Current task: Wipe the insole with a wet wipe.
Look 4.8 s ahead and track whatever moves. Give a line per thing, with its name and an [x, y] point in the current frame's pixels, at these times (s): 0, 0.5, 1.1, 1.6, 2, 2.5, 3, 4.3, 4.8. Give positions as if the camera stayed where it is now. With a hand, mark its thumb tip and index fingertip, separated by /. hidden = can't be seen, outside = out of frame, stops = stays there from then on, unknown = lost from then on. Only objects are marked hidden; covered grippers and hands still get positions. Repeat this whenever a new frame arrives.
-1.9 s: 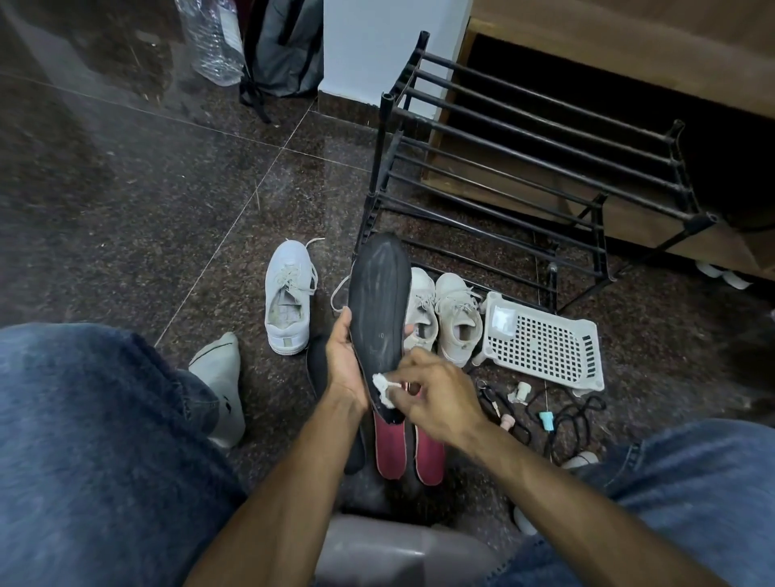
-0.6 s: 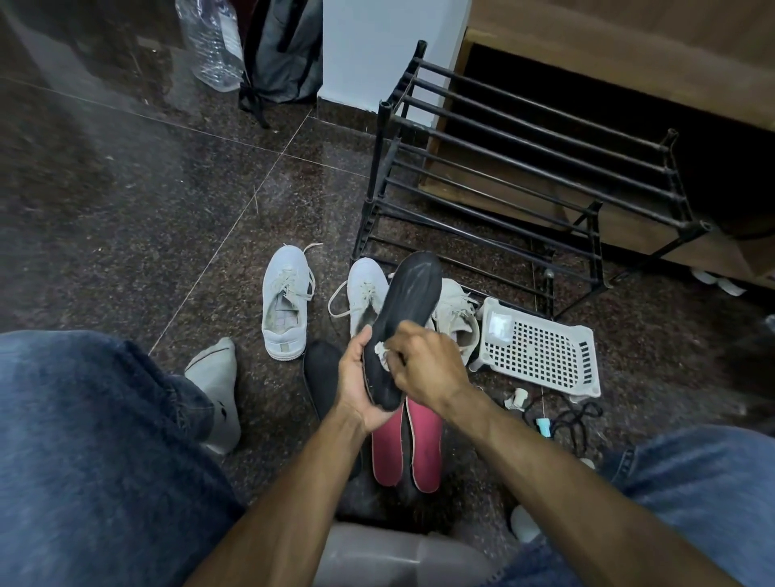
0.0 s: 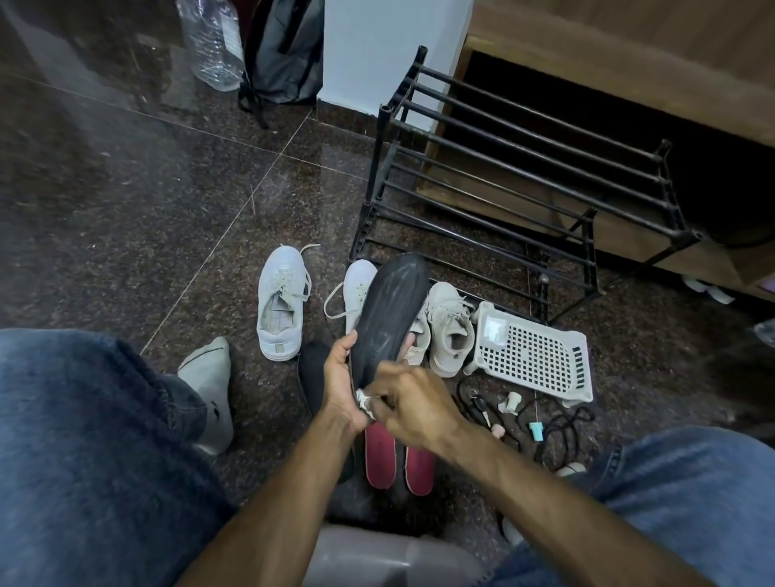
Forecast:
white wet wipe: [364, 402] [373, 399] [380, 368] [368, 371] [372, 364] [367, 378] [363, 385] [367, 386] [387, 384]
right hand: [373, 399]/[366, 403] [379, 394]/[378, 395] [385, 362]/[384, 364] [372, 367]/[366, 369] [375, 359]/[372, 359] [374, 372]/[369, 374] [368, 380]/[362, 379] [370, 378]/[363, 373] [390, 377]/[388, 375]

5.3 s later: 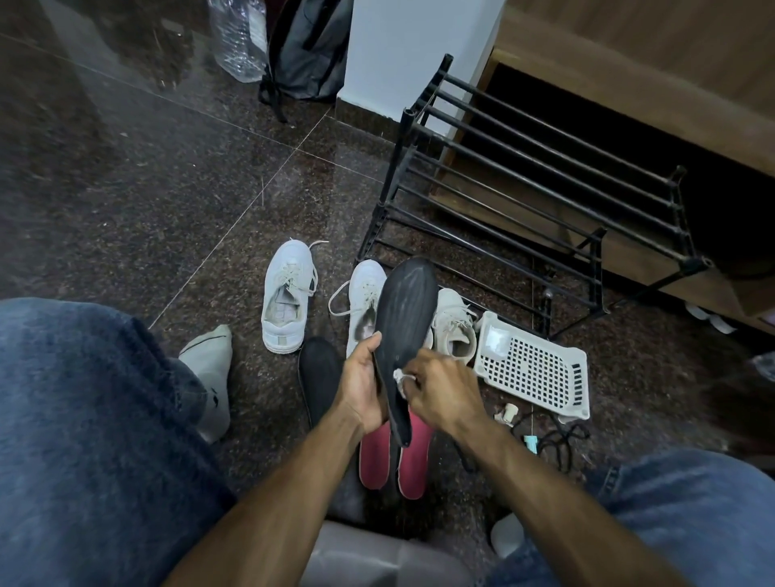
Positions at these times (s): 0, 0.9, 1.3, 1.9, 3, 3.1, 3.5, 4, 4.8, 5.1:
black insole: [402, 339] [387, 332] [398, 332] [395, 330] [382, 302] [379, 309] [385, 315] [398, 320] [407, 333] [405, 326]
white wet wipe: [401, 380] [381, 364] [388, 373] [397, 355] [374, 378] [377, 364] [376, 375] [384, 360] [407, 333] [384, 361]
left hand: [385, 340]/[416, 345] [370, 330]/[408, 337] [376, 334]/[410, 337] [378, 335]/[412, 338] [365, 316]/[413, 330] [368, 320]/[411, 331] [373, 325]/[415, 332] [382, 330]/[420, 344] [394, 336]/[427, 346] [376, 323]/[425, 347]
right hand: [404, 374]/[400, 371] [384, 373]/[379, 351] [397, 370]/[392, 369] [405, 350]/[401, 348] [382, 379]/[377, 378] [385, 361]/[379, 360] [386, 373]/[381, 376] [396, 359]/[390, 362] [418, 337]/[412, 339] [394, 360]/[390, 362]

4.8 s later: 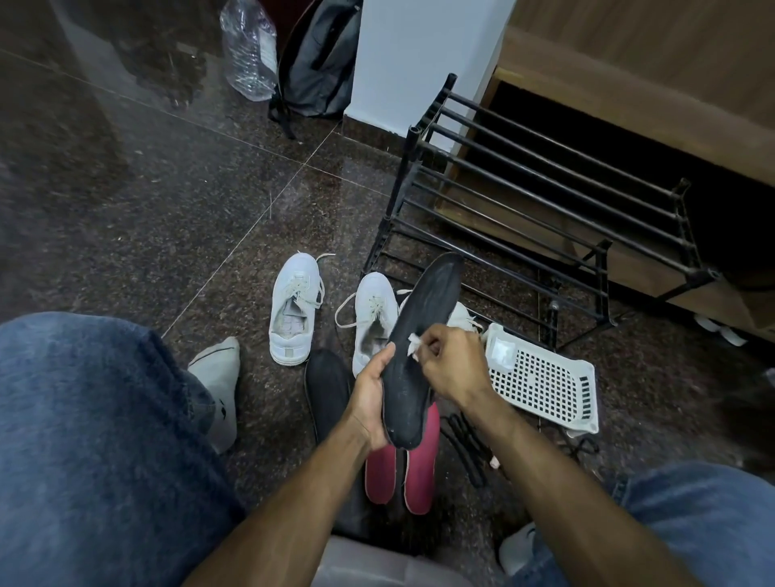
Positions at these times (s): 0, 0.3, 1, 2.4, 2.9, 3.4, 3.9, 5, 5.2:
black insole: [414, 345] [412, 338] [401, 369] [408, 396] [412, 412] [412, 428] [412, 424] [404, 438] [401, 433]
white wet wipe: [414, 345] [391, 373] [377, 403] [398, 335] [408, 355] [396, 359] [411, 348] [410, 335] [406, 332]
left hand: [401, 348]/[434, 357] [383, 335]/[432, 359] [378, 336]/[418, 354] [397, 347]/[434, 367] [395, 357]/[429, 367] [389, 352]/[427, 368] [398, 350]/[434, 366] [398, 355]/[429, 361] [393, 350]/[424, 358]
right hand: [424, 349]/[419, 350] [402, 371]/[398, 374] [385, 402]/[380, 404] [409, 332]/[405, 334] [417, 351]/[414, 350] [405, 356]/[404, 356] [420, 349]/[418, 354] [421, 339]/[419, 344] [418, 336]/[413, 341]

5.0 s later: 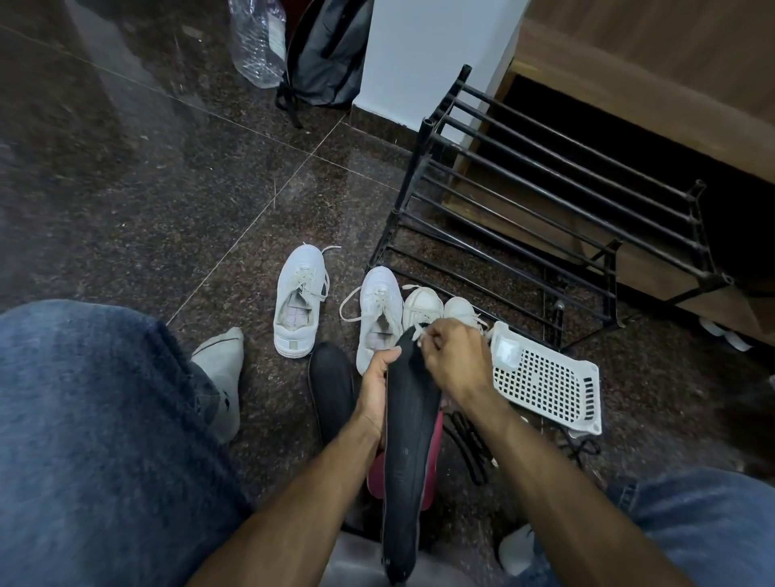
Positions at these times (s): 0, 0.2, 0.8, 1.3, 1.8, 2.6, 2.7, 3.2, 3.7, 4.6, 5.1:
black insole: [409, 436] [407, 431] [403, 431] [396, 422] [394, 403] [395, 385] [404, 394] [404, 396] [406, 399] [390, 384] [397, 371]
white wet wipe: [418, 332] [414, 328] [398, 370] [399, 397] [415, 356] [386, 390] [407, 352] [406, 354] [410, 348] [385, 413] [400, 355]
left hand: [406, 352]/[436, 359] [401, 346]/[431, 355] [398, 346]/[429, 355] [388, 340]/[420, 344] [388, 337]/[422, 350] [383, 341]/[417, 349] [393, 345]/[423, 349] [396, 349]/[427, 355] [395, 351]/[425, 357] [375, 343]/[410, 354] [396, 342]/[425, 362]
right hand: [428, 336]/[426, 341] [426, 333]/[420, 338] [410, 372]/[406, 379] [408, 396]/[403, 402] [417, 354]/[412, 359] [397, 389]/[389, 386] [418, 354]/[412, 351] [417, 353]/[410, 351] [422, 350]/[416, 349] [395, 416]/[388, 415] [404, 359]/[402, 354]

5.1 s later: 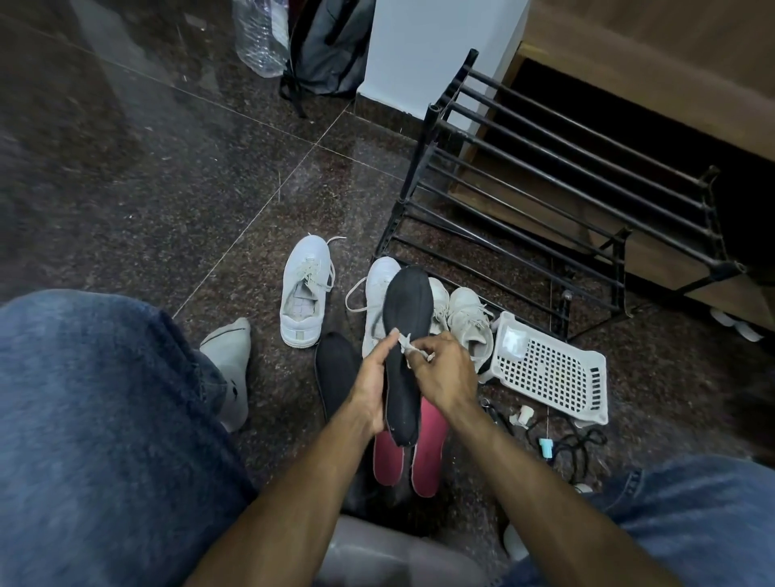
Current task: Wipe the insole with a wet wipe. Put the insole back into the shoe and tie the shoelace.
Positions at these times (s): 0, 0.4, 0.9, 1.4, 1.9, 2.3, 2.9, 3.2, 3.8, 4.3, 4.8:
black insole: [403, 359] [405, 330] [397, 329] [397, 328] [388, 320] [383, 307] [370, 330] [349, 400] [305, 402] [303, 393] [309, 386]
white wet wipe: [406, 344] [391, 368] [387, 375] [391, 387] [387, 367] [399, 362] [413, 380] [421, 429] [398, 431] [411, 416] [486, 402]
left hand: [402, 331]/[431, 350] [387, 329]/[423, 342] [380, 330]/[418, 340] [378, 326]/[417, 338] [371, 318]/[410, 324] [366, 312]/[410, 316] [367, 337]/[381, 338] [339, 409]/[345, 403] [295, 417]/[287, 413] [306, 405]/[276, 394] [350, 425]/[352, 416]
right hand: [410, 348]/[408, 343] [399, 372]/[396, 369] [396, 379]/[397, 378] [402, 393]/[402, 399] [399, 374]/[394, 372] [411, 369]/[411, 372] [420, 382]/[416, 377] [425, 431]/[425, 435] [401, 433]/[402, 438] [413, 415]/[412, 418] [492, 405]/[484, 402]

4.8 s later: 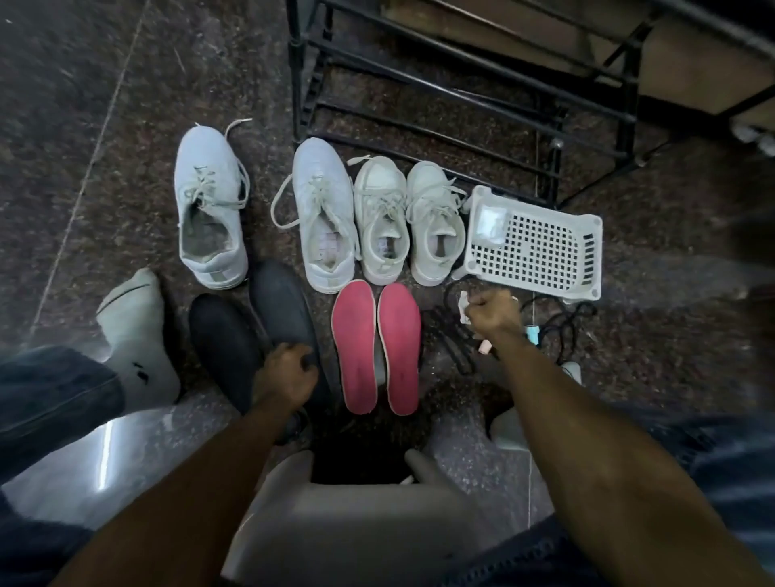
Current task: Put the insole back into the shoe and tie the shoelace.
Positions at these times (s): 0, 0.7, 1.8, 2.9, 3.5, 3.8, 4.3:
white wet wipe: [464, 306] [492, 225] [494, 216] stops
pink insole: [401, 347] [401, 347] [408, 341] [438, 255] [425, 339] [473, 328] [459, 329]
off-white lace-up sneaker: [435, 223] [435, 223] [435, 223] [444, 202] [432, 289] [426, 312] [421, 305]
left hand: [311, 365]/[313, 351] [311, 363]/[313, 349] [334, 358]/[342, 353] [366, 287]/[372, 263] [379, 318]/[388, 302] [416, 336]/[426, 328] [424, 330]/[429, 323]
right hand: [470, 311]/[461, 308] [496, 235]/[499, 220] [393, 357]/[435, 319] [427, 283]/[451, 252] [414, 357]/[428, 342] [452, 343]/[470, 337] [444, 345]/[463, 341]

